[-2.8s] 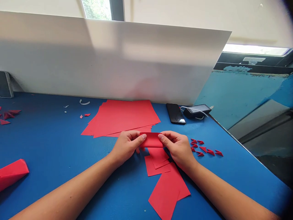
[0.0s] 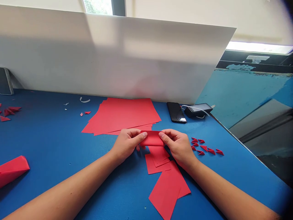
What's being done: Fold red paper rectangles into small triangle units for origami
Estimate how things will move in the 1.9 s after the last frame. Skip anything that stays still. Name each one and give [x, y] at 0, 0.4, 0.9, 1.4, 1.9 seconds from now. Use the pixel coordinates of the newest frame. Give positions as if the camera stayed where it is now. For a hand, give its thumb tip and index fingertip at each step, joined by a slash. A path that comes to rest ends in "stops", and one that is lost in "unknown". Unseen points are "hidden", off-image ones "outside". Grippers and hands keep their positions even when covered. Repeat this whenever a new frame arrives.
folded red paper rectangle: [152, 138] [151, 140] [151, 149] [150, 144] [154, 137]
left hand: [148, 133]/[145, 144] [147, 134]/[144, 143] [151, 142]/[151, 145] [150, 138]/[150, 142] [150, 133]/[150, 136]
right hand: [160, 133]/[158, 136] [159, 134]/[159, 139] [156, 140]/[157, 144] [154, 141]/[156, 130] [155, 138]/[160, 127]

